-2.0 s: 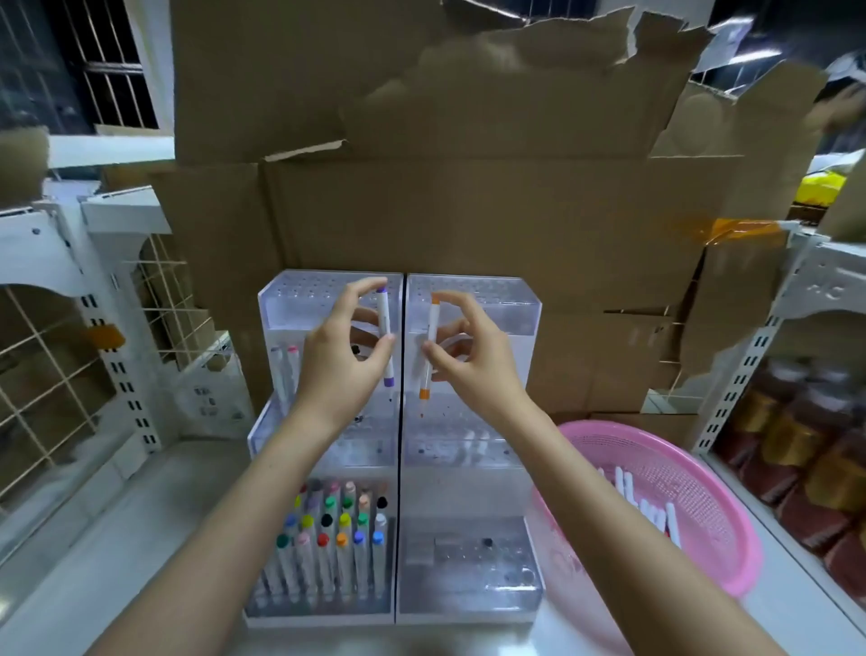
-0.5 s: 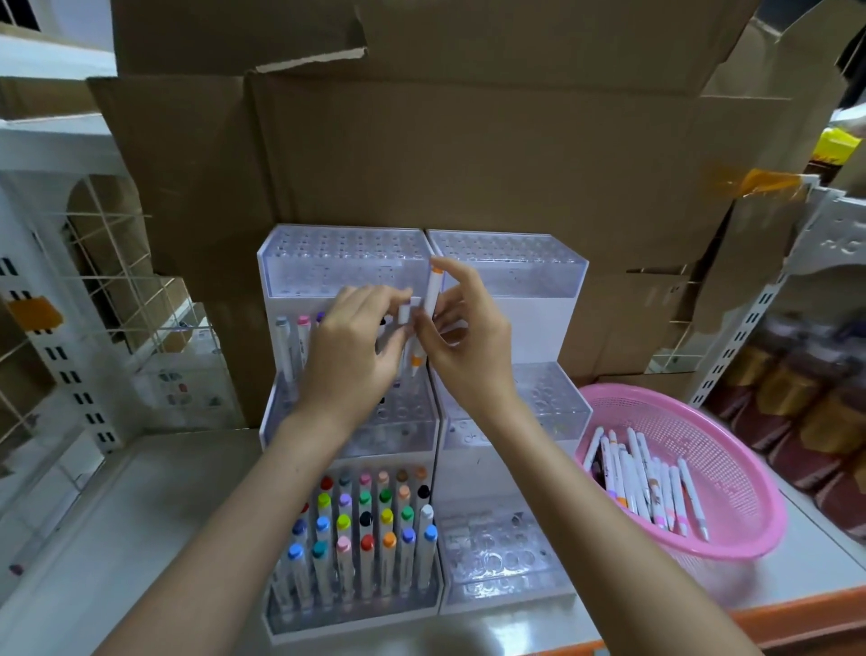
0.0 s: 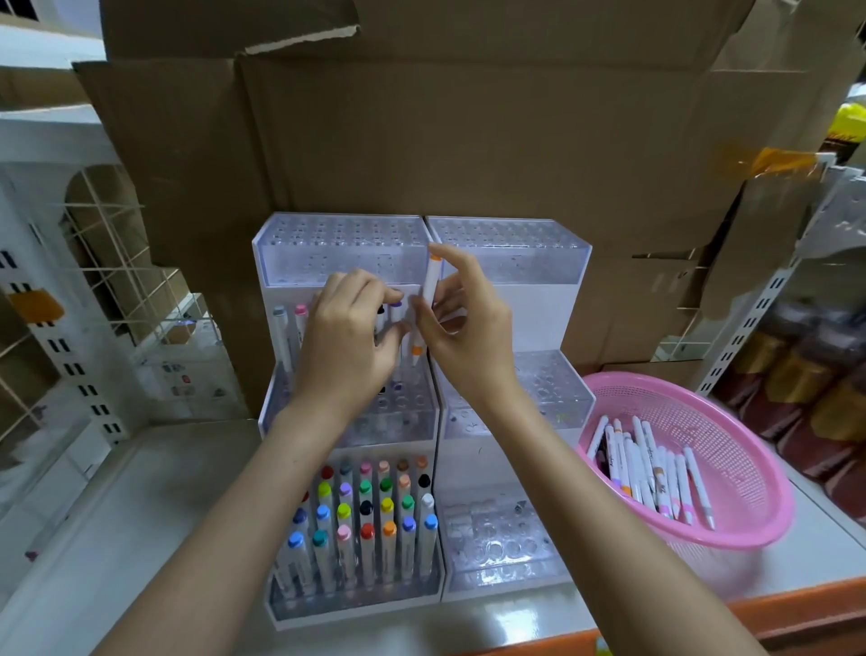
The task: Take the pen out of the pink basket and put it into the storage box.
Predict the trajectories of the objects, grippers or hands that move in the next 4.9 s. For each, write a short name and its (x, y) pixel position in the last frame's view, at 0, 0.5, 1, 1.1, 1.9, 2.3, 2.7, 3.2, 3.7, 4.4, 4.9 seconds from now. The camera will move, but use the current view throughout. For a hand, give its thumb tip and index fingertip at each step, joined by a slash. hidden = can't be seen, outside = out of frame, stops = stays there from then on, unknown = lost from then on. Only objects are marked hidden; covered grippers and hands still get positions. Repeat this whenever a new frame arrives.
white marker with orange ends: (426, 303) (427, 304) (420, 314) (414, 340) (412, 345) (414, 339) stops
left hand: (398, 325)/(391, 304) (380, 330)/(387, 299) (363, 340)/(383, 299) (363, 340)/(385, 299) (363, 340)/(385, 297) (416, 331)/(427, 294) (634, 406)/(642, 367) (659, 463)/(644, 416) (643, 458)/(630, 434) (636, 454)/(629, 448) (660, 437)/(666, 395)
right hand: (418, 296)/(432, 250) (417, 295)/(434, 248) (415, 303)/(421, 269) (415, 309)/(416, 292) (403, 307)/(423, 314) (455, 317)/(468, 311) (638, 378)/(636, 369) (661, 454)/(652, 435) (656, 462)/(654, 459) (663, 463)/(643, 411) (658, 445)/(660, 419)

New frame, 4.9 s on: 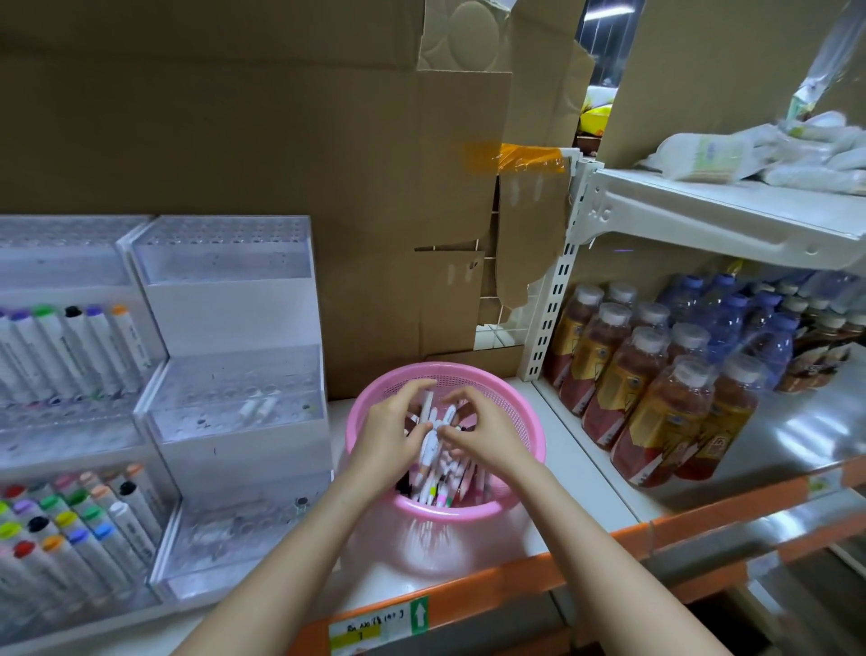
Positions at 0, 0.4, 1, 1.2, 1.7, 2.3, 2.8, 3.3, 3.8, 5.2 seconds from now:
white marker with lilac ends: (424, 417) (412, 419) (220, 323) (61, 323) outside outside outside outside outside outside
white marker with brown ends: (445, 423) (429, 418) (233, 336) (67, 339) outside outside outside outside outside outside
left hand: (433, 422)/(438, 382) (419, 422)/(425, 378) (219, 323)/(198, 254) (54, 321)/(11, 249) outside outside outside outside outside outside
right hand: (438, 430)/(441, 404) (429, 419)/(426, 379) (258, 330)/(257, 270) (128, 326)/(119, 261) outside outside outside outside outside outside

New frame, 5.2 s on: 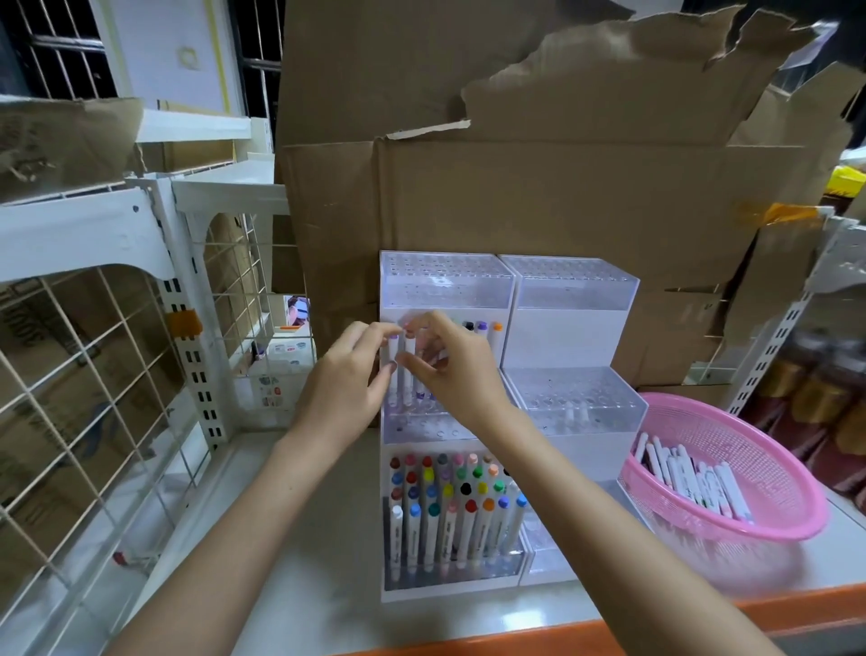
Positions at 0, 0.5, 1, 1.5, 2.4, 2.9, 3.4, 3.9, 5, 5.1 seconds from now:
white marker with brown ends: (409, 368) (432, 364) (456, 360) (456, 360) (456, 360) (456, 360) (456, 360) (456, 360) hidden hidden
white marker with gray ends: hidden hidden hidden hidden hidden (676, 440) (726, 382) (587, 330) (426, 338) (424, 340)
white marker with pink ends: hidden hidden hidden hidden hidden (718, 462) (726, 397) (609, 333) (447, 334) (447, 335)
left hand: (390, 366)/(398, 331) (464, 377)/(467, 331) (681, 420)/(678, 394) (689, 474)/(665, 437) (685, 472)/(675, 465) (690, 449)/(679, 412) (732, 392)/(735, 346) (602, 322)/(592, 278) (434, 321)/(427, 299) (433, 321)/(426, 299)
right hand: (399, 356)/(405, 329) (491, 360)/(493, 328) (689, 405)/(683, 380) (714, 473)/(712, 464) (719, 484)/(718, 468) (723, 471)/(706, 430) (718, 402)/(718, 359) (602, 332)/(608, 283) (441, 332)/(452, 286) (442, 333)/(450, 285)

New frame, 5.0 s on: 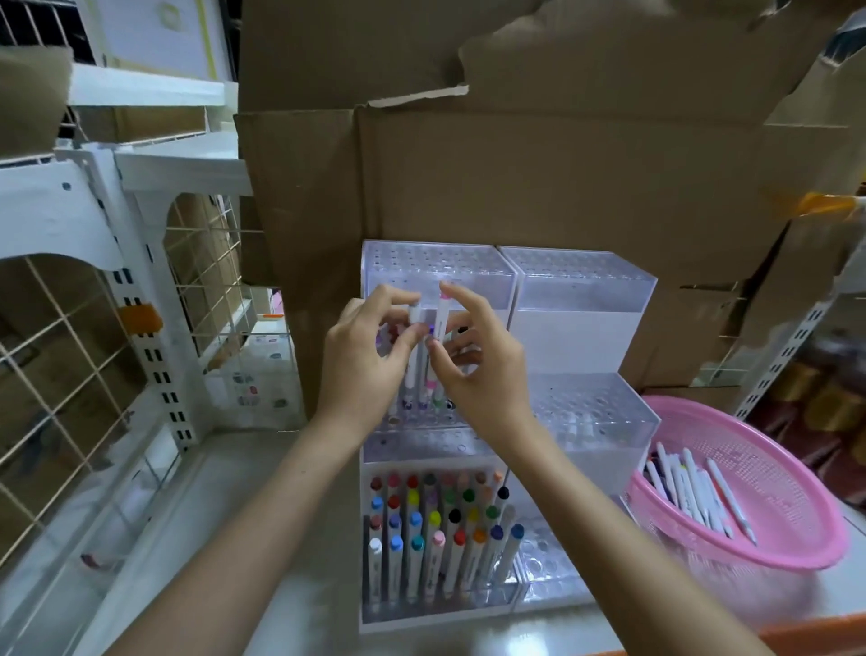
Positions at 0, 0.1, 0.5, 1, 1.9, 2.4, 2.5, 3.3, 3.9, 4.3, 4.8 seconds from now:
white marker with gray ends: (413, 345) (411, 347) (408, 356) (410, 371) hidden hidden hidden hidden hidden (467, 381) (467, 381)
white marker with pink ends: (437, 341) (438, 341) (438, 344) (438, 343) (434, 353) (426, 373) (426, 375) (427, 385) (461, 382) (485, 380) (485, 380)
left hand: (423, 325)/(415, 300) (421, 325)/(413, 300) (417, 329)/(407, 310) (415, 354)/(408, 338) (387, 363)/(405, 331) (382, 368)/(404, 330) (382, 368)/(405, 330) (399, 403)/(405, 336) (482, 404)/(480, 333) (707, 454)/(683, 399) (728, 508)/(712, 460)
right hand: (431, 337)/(443, 285) (432, 338)/(442, 284) (432, 341)/(445, 288) (432, 340)/(445, 289) (435, 355)/(438, 299) (426, 371)/(421, 324) (428, 363)/(423, 330) (422, 353)/(433, 337) (496, 367)/(503, 320) (706, 442)/(702, 402) (742, 481)/(729, 444)

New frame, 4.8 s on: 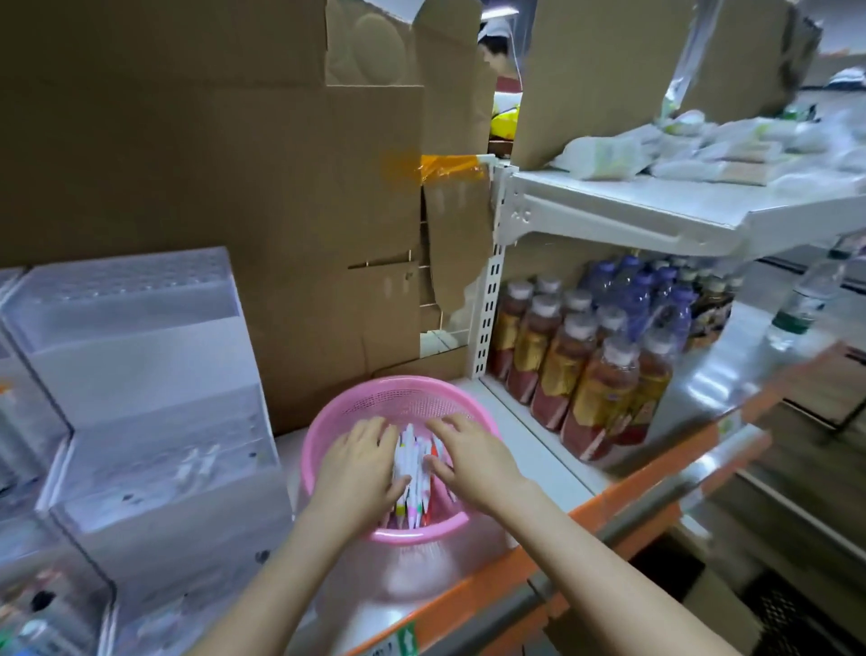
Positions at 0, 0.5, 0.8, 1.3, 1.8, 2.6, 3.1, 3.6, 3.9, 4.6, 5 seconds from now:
white marker with mint green ends: hidden hidden hidden hidden (383, 429) (73, 393) outside outside outside outside outside
white marker with light pink ends: hidden hidden hidden hidden (420, 428) (173, 368) outside outside outside outside outside
left hand: (411, 484)/(402, 437) (406, 460)/(387, 438) (380, 455)/(384, 453) (374, 459)/(377, 455) (386, 436)/(391, 398) (125, 388)/(95, 324) outside outside outside outside outside
right hand: (425, 451)/(422, 415) (413, 458)/(423, 436) (422, 451)/(422, 448) (434, 464)/(415, 439) (421, 442)/(407, 396) (190, 374)/(174, 301) outside outside outside outside outside

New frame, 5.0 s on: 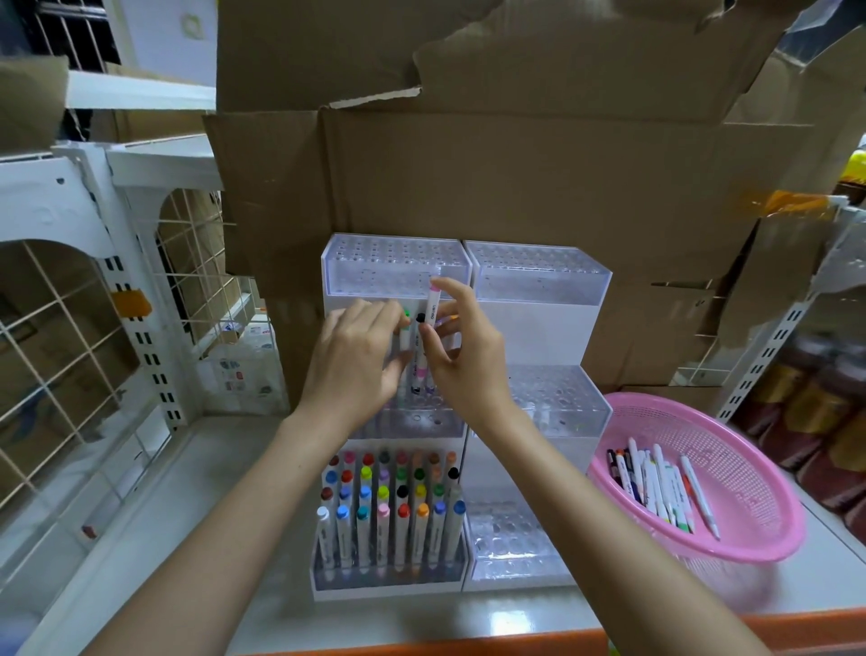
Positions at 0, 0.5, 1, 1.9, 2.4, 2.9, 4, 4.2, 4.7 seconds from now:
white marker with mint green ends: (403, 363) hidden hidden hidden (428, 360) stops
white marker with light pink ends: (428, 329) (424, 337) (420, 358) (427, 359) stops
white marker with pale ends: hidden hidden hidden hidden hidden hidden (675, 437) (688, 429) (614, 356)
white marker with light gray ends: hidden hidden hidden hidden hidden hidden (707, 443) (719, 432) (656, 369)
left hand: (401, 356)/(401, 331) (379, 365)/(393, 319) (382, 373)/(391, 317) (430, 365)/(428, 317) (685, 419)/(671, 388) (670, 459)/(660, 438) (680, 451)/(686, 415) (688, 441)/(702, 410) (612, 350)/(622, 311)
right hand: (424, 324)/(432, 283) (421, 327)/(429, 290) (415, 362)/(417, 320) (461, 353)/(463, 315) (680, 424)/(669, 387) (702, 476)/(690, 467) (709, 460)/(696, 411) (709, 447)/(712, 398) (646, 380)/(657, 321)

